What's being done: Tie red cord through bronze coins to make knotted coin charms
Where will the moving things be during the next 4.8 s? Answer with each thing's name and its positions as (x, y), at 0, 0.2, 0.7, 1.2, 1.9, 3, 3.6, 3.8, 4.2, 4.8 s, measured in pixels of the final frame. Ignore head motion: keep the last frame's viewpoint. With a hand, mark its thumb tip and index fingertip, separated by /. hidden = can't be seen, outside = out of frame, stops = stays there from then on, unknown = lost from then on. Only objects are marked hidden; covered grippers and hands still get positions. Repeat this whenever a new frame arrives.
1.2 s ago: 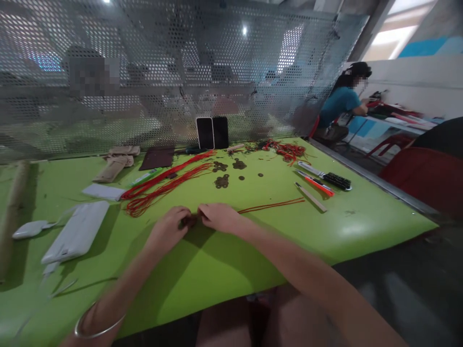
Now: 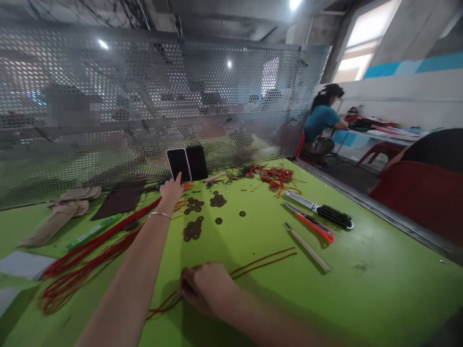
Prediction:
red cord with bronze coin charm: (181, 292) (179, 292) (180, 294) (156, 306) (174, 285) (165, 280) (154, 279) (152, 290) (154, 287) (112, 258)
left hand: (185, 184)/(180, 172) (185, 184)/(180, 173) (184, 184)/(181, 172) (182, 193)/(182, 196) (172, 292)/(175, 296) (156, 286)/(163, 286) (154, 286)/(157, 280) (160, 299)/(166, 281) (153, 297)/(154, 287) (106, 258)/(112, 248)
right hand: (182, 287)/(188, 285) (181, 289)/(188, 287) (178, 289)/(188, 287) (185, 286)/(187, 285) (185, 280)/(187, 277) (208, 258)/(213, 259) (228, 243)/(230, 238) (187, 279)/(184, 262) (193, 278)/(196, 283) (254, 221)/(259, 228)

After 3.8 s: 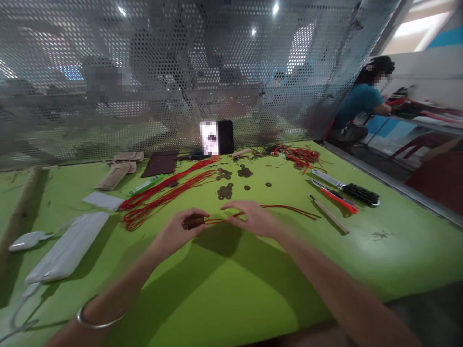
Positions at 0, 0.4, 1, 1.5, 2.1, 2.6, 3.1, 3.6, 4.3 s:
red cord with bronze coin charm: (201, 222) (203, 220) (171, 197) (176, 197) (195, 212) (206, 224) (205, 223) (205, 223) (209, 227)
left hand: (208, 228)/(209, 219) (204, 225)/(202, 221) (166, 196)/(166, 192) (174, 200)/(172, 195) (198, 215)/(196, 213) (205, 224)/(206, 224) (205, 222)/(206, 222) (206, 223)/(207, 223) (211, 231)/(210, 221)
right hand: (228, 217)/(223, 208) (231, 219)/(231, 225) (282, 185)/(284, 193) (294, 185)/(300, 193) (233, 209)/(229, 204) (219, 222)/(216, 220) (217, 225)/(215, 222) (217, 225)/(215, 223) (215, 232)/(207, 228)

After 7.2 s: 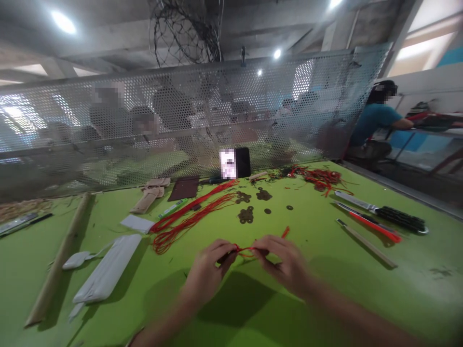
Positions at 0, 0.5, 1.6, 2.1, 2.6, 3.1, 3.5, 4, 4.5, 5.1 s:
red cord with bronze coin charm: (235, 250) (234, 251) (232, 245) (236, 251) (238, 252) (240, 254) (241, 258) (225, 240) (225, 239) (229, 244)
left hand: (236, 254)/(242, 251) (236, 254)/(240, 256) (233, 246)/(233, 242) (236, 253)/(239, 249) (237, 258)/(243, 254) (240, 259)/(244, 256) (243, 262)/(245, 261) (229, 239)/(228, 235) (227, 237)/(228, 233) (235, 246)/(235, 249)
right hand: (255, 253)/(251, 254) (270, 236)/(262, 230) (245, 269)/(241, 263) (241, 272)/(239, 266) (241, 258)/(236, 249) (297, 189)/(294, 187) (305, 129)/(296, 128) (231, 251)/(232, 256) (236, 257)/(238, 265) (229, 233)/(230, 233)

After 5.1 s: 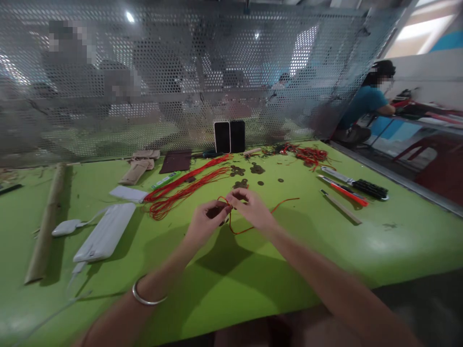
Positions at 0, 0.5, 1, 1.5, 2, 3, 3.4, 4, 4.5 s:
left hand: (232, 209)/(231, 212) (231, 209)/(230, 211) (227, 206)/(227, 204) (224, 201)/(224, 199) (228, 205)/(229, 204) (227, 206)/(228, 205) (228, 207)/(229, 206) (226, 205)/(226, 206) (223, 212)/(230, 205)
right hand: (226, 198)/(226, 199) (224, 202)/(225, 202) (227, 203)/(227, 201) (226, 209)/(226, 210) (229, 204)/(227, 201) (230, 203)/(232, 204) (232, 204)/(234, 205) (229, 207)/(233, 206) (230, 201)/(232, 215)

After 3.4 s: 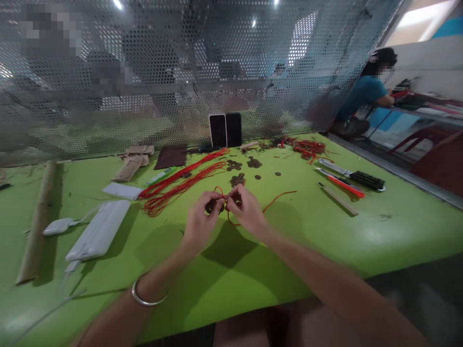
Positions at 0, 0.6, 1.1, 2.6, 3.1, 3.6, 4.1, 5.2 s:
left hand: (224, 202)/(224, 201) (221, 200)/(222, 201) (218, 207)/(226, 200) (221, 197)/(225, 204) (222, 204)/(226, 203) (225, 206)/(230, 209) stops
right hand: (227, 199)/(230, 199) (225, 201)/(228, 200) (225, 195)/(228, 209) (227, 198)/(230, 209) (227, 207)/(233, 217) (230, 201)/(234, 211) (230, 200)/(232, 210) (226, 205)/(223, 203)

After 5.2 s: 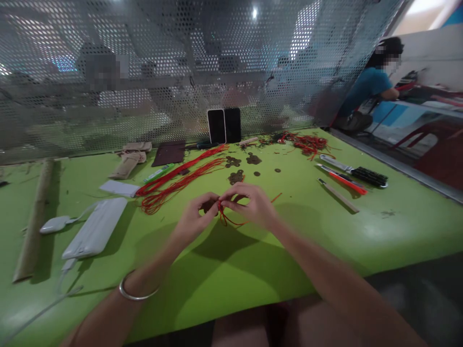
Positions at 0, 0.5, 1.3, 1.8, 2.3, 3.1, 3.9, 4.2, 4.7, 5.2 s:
red cord with bronze coin charm: (220, 205) (222, 202) (228, 209) (215, 202) (211, 200) (225, 206) (217, 202) (222, 202) (226, 204) (226, 204)
left hand: (221, 204)/(225, 205) (221, 204)/(223, 204) (230, 210)/(230, 213) (217, 195)/(218, 198) (212, 190)/(213, 193) (227, 204)/(229, 207) (217, 194)/(220, 197) (223, 202)/(224, 198) (228, 207)/(227, 199) (230, 210)/(227, 200)
right hand: (223, 203)/(220, 201) (224, 199)/(220, 197) (273, 157)/(274, 160) (218, 211)/(224, 218) (223, 217)/(232, 223) (228, 190)/(230, 195) (223, 202)/(225, 205) (227, 196)/(223, 196) (226, 197)/(224, 198) (225, 199)/(224, 200)

